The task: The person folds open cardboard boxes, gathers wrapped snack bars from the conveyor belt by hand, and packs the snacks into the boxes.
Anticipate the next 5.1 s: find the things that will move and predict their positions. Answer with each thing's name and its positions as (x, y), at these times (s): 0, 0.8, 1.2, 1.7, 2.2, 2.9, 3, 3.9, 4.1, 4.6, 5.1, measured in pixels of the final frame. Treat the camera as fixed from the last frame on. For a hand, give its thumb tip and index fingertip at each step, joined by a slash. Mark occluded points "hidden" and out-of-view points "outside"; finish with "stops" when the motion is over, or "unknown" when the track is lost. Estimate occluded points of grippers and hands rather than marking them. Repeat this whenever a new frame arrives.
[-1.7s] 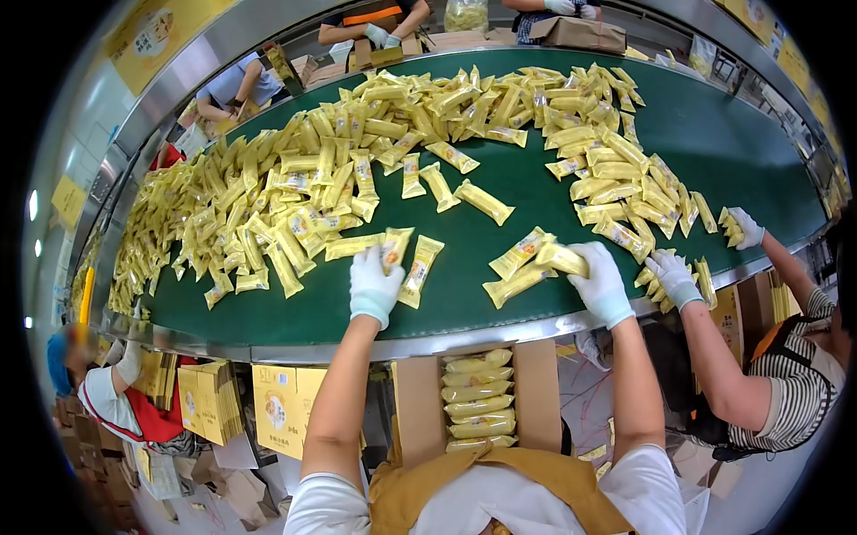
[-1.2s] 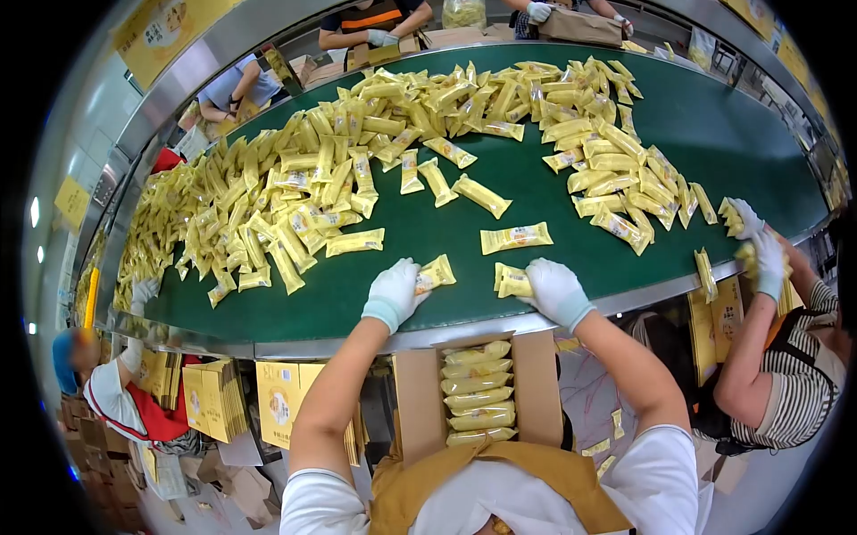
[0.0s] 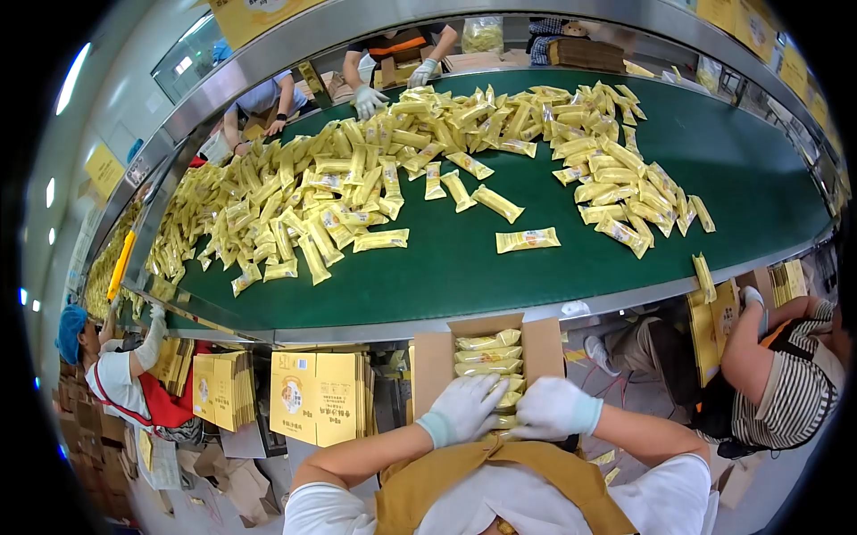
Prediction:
yellow cardboard box: (487, 381) (495, 381) (492, 295) outside hidden hidden hidden hidden hidden hidden hidden
small bunch of yellow snack bars: (487, 392) (501, 377) (501, 377) hidden hidden hidden hidden hidden hidden hidden hidden
left hand: (496, 420)/(503, 382) (396, 374)/(396, 355) (462, 354)/(433, 320) outside (508, 111)/(503, 69) (401, 287)/(396, 274) (400, 287)/(395, 274) (399, 287)/(395, 276) (398, 287)/(395, 275) (400, 289)/(397, 278) (308, 246)/(292, 244)
right hand: (522, 427)/(528, 418) (551, 326)/(548, 315) (558, 281)/(564, 289) outside (591, 39)/(576, 28) (702, 482)/(586, 519) (685, 499)/(571, 532) (631, 525)/outside (633, 521)/(559, 530) (606, 505)/(539, 501) (543, 234)/(552, 212)

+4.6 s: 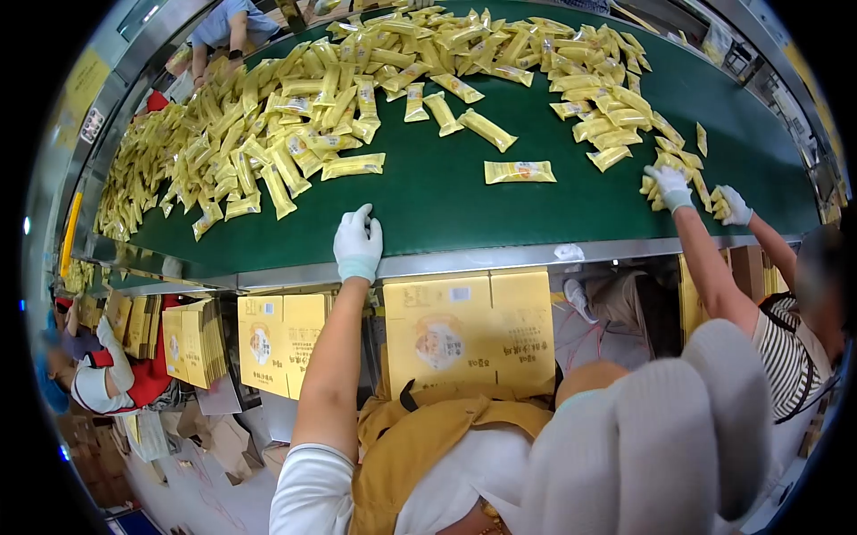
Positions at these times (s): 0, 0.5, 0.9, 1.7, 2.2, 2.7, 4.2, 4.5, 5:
yellow wrapped snack bar: (520, 173) (515, 170) (508, 218) stops
heap of yellow snack bars: (328, 140) (314, 151) (338, 136) (475, 158) (467, 163) stops
flat yellow snack packet: hidden hidden hidden hidden (559, 194) (561, 304) (618, 469) (640, 514) hidden
left hand: (374, 221)/(370, 209) (272, 177)/(254, 176) (304, 111)/(298, 106) (458, 146)/(468, 125) (397, 198)/(377, 171) (375, 298)/(360, 280) (383, 218)/(377, 202) (381, 224)/(375, 208) (404, 311)/(383, 294)
right hand: outside (539, 168)/(550, 145) (508, 103)/(510, 89) (508, 125)/(502, 118) (533, 203)/(550, 188) (576, 287)/(577, 284) (622, 472)/(621, 480) (632, 460)/(636, 468) (521, 291)/(538, 299)

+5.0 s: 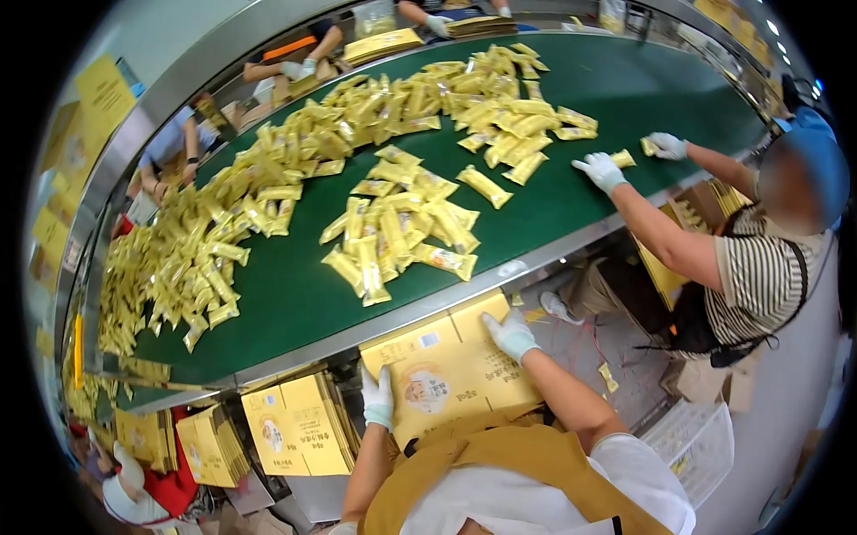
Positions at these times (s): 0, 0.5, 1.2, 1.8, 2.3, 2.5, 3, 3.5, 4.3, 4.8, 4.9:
yellow cardboard box: (451, 370) (453, 363) (483, 352) (435, 377) (439, 366) (437, 361) (463, 361) (442, 371) (441, 362) stops
yellow wrapped snack bar: (445, 261) (445, 261) (445, 261) (445, 261) (445, 261) (445, 261) (445, 261) (445, 261) (428, 255) hidden hidden
heap of yellow snack bars: (399, 225) (399, 225) (399, 225) (399, 225) (399, 225) (399, 225) (399, 225) (399, 225) (382, 207) (371, 194) (371, 194)
bunch of yellow snack bars: hidden hidden hidden hidden hidden hidden hidden hidden (362, 236) (372, 270) (369, 277)
bunch of yellow snack bars: hidden hidden hidden hidden hidden hidden hidden hidden (433, 210) (446, 219) (451, 222)
left hand: (385, 368)/(364, 360) (343, 406)/(381, 393) (429, 461)/(435, 443) (435, 379)/(443, 356) (463, 413)/(459, 339) (448, 408)/(435, 329) (406, 375)/(436, 360) (406, 368)/(399, 375) (404, 266)/(374, 230) (361, 304)/(370, 261) (363, 304)/(358, 256)
right hand: (484, 317)/(505, 320) (545, 312)/(555, 283) (525, 314)/(529, 287) (484, 415)/(467, 362) (462, 361)/(486, 287) (528, 283)/(508, 280) (504, 346)/(523, 284) (453, 365)/(465, 303) (431, 269)/(425, 217) (454, 254)/(435, 214) (459, 256)/(447, 217)

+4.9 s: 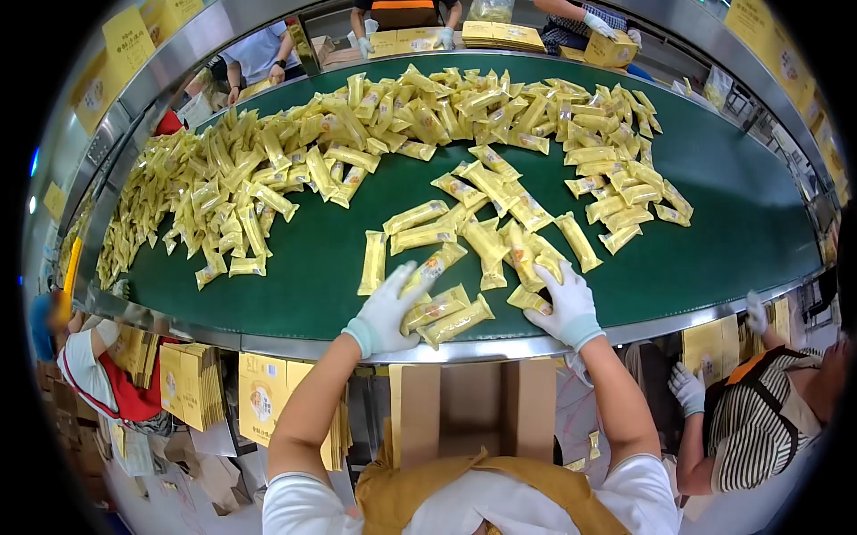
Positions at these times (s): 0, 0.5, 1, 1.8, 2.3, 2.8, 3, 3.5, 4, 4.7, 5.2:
bunch of yellow snack bars: (435, 305) (425, 297) (452, 293) (439, 306) (440, 311) (441, 312) (441, 313) (449, 265) (430, 302) (386, 393) (486, 403)
bunch of yellow snack bars: (540, 274) (583, 288) (555, 290) (539, 280) (543, 307) (517, 309) (516, 315) (506, 265) (548, 312) (487, 433) (457, 449)
left hand: (417, 330)/(431, 278) (419, 310)/(409, 277) (453, 315)/(436, 293) (430, 327)/(429, 294) (447, 339)/(446, 289) (444, 341)/(439, 286) (442, 345)/(435, 284) (461, 299)/(442, 245) (433, 340)/(422, 277) (385, 421)/(415, 339) (486, 410)/(500, 374)
right hand: (533, 313)/(537, 267) (589, 309)/(606, 272) (559, 318)/(570, 292) (540, 303)/(556, 277) (543, 333)/(561, 289) (510, 337)/(534, 292) (511, 348)/(534, 300) (498, 295)/(524, 258) (544, 343)/(562, 282) (509, 454)/(482, 393) (464, 467)/(454, 436)

